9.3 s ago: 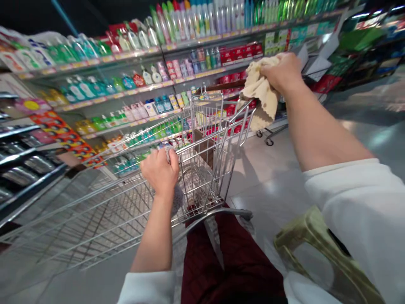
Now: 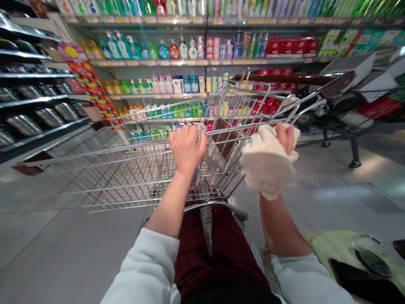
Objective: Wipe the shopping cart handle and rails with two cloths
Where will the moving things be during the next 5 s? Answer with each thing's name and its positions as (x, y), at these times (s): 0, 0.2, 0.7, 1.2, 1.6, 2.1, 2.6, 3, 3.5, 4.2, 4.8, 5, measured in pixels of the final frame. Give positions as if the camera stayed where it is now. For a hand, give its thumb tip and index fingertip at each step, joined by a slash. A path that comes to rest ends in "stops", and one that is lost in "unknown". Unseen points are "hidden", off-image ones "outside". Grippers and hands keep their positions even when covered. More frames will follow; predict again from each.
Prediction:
cream cloth: (268, 160) (243, 151) (221, 185) (226, 183) (230, 182) (219, 198) (251, 156) (232, 147) (224, 176) (221, 154) (212, 182) (212, 180)
grey cloth: (197, 169) (197, 169) (198, 168) (197, 169) (198, 169) (197, 170) (198, 170) (199, 168) (197, 171) (202, 130) stops
right hand: (256, 142)/(260, 135) (236, 148)/(242, 132) (220, 191)/(213, 180) unknown

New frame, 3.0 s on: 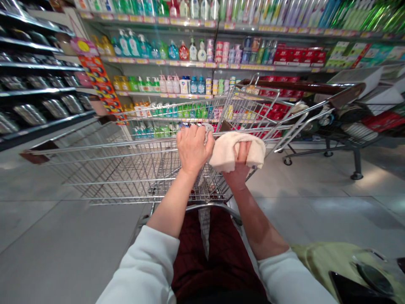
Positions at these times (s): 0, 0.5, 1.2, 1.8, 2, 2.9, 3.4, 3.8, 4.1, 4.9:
metal wire shopping cart: (177, 155) (177, 158) (178, 157) (177, 156) (177, 156) (184, 156) (194, 157) (201, 152) (208, 148) (213, 143)
cream cloth: (237, 149) (226, 179) (225, 156) (213, 183) (214, 181) (254, 125) (269, 125) (271, 124) (269, 122) (269, 120)
grey cloth: (202, 169) (201, 171) (208, 131) (207, 129) (207, 129) (158, 173) (170, 172) (175, 169) (178, 162) (185, 155)
left hand: (210, 134)/(206, 136) (210, 133)/(205, 137) (210, 134)/(206, 137) (209, 134)/(205, 137) (210, 135)/(206, 136) (149, 133)/(151, 142) (166, 133)/(167, 141) (172, 128)/(174, 135) (178, 124)/(178, 130) (185, 120)/(185, 127)
right hand: (220, 160)/(228, 144) (219, 189)/(212, 178) (210, 161)/(215, 150) (211, 189)/(203, 183) (215, 186)/(205, 179) (241, 125)/(243, 131) (256, 125)/(257, 132) (259, 124)/(259, 130) (257, 122)/(257, 126) (260, 121)/(261, 125)

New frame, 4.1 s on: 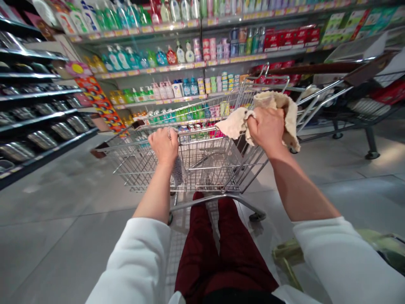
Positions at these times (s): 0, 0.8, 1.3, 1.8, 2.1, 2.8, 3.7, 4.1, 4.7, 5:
cream cloth: (262, 114) (263, 112) (266, 113) (266, 117) (242, 128) (230, 161) (213, 165) (211, 131) (209, 169) (214, 154)
grey cloth: (177, 167) (183, 159) (187, 160) (187, 161) (184, 164) stops
left hand: (170, 130)/(173, 136) (178, 125)/(180, 132) (183, 127)/(183, 133) (183, 127)/(183, 133) (180, 129)/(181, 134) (183, 129)/(184, 134) stops
right hand: (250, 116)/(251, 120) (254, 115)/(255, 119) (258, 115)/(258, 119) (258, 117)/(256, 113) (224, 137)/(225, 122) (226, 166)/(222, 158) (209, 176)/(204, 170) (201, 147)/(194, 132) (201, 174)/(193, 171) (214, 155)/(206, 147)

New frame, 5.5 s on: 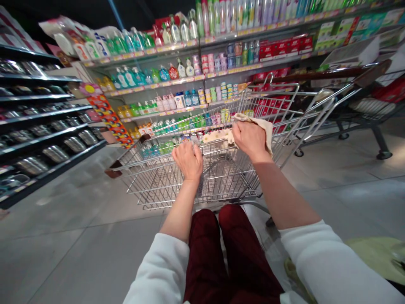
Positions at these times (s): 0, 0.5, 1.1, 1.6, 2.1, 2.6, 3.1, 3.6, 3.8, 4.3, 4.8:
cream cloth: (247, 131) (252, 130) (248, 131) (247, 130) (249, 130) (248, 129) (250, 129) (250, 129) (251, 129) (250, 129) (258, 126)
grey cloth: (199, 182) (211, 169) (189, 140) (198, 182) (186, 155) (189, 181) (178, 169) (172, 171) (170, 173) (147, 170) (164, 168)
left hand: (197, 147)/(195, 144) (215, 178)/(216, 167) (196, 157)/(191, 142) (200, 191)/(203, 185) (193, 165)/(191, 162) (191, 190)/(194, 184) (183, 179)/(184, 171) (177, 181)/(177, 171) (176, 183)/(178, 174) (156, 175)/(154, 166) (159, 156)/(161, 152)

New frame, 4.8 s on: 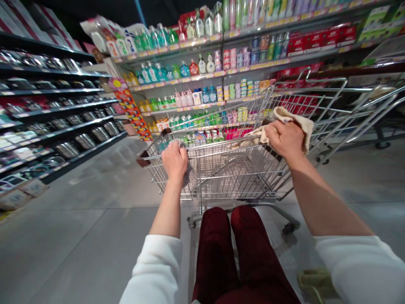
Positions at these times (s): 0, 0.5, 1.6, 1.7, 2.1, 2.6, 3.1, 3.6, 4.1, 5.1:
metal wire shopping cart: (237, 157) (250, 160) stops
cream cloth: (288, 126) (235, 146) (235, 145) (234, 145) (235, 144) stops
grey cloth: (184, 162) (198, 151) (195, 181) (197, 186) (174, 158) (185, 182) (176, 187) (149, 171) (164, 192) hidden
left hand: (179, 149)/(181, 145) (207, 167)/(207, 159) (198, 190)/(202, 181) (197, 195)/(201, 186) (184, 174)/(185, 165) (186, 191)/(188, 186) (182, 193)/(181, 182) (163, 182)/(160, 177) (156, 188)/(155, 185) unknown
right hand: (267, 127)/(268, 131) (210, 142)/(215, 148) (212, 142)/(215, 148) (211, 142)/(215, 148) (212, 142)/(216, 148) (212, 142)/(215, 147) (212, 142)/(215, 147) (212, 142)/(216, 147) (212, 142)/(216, 147) (216, 142)/(218, 148)

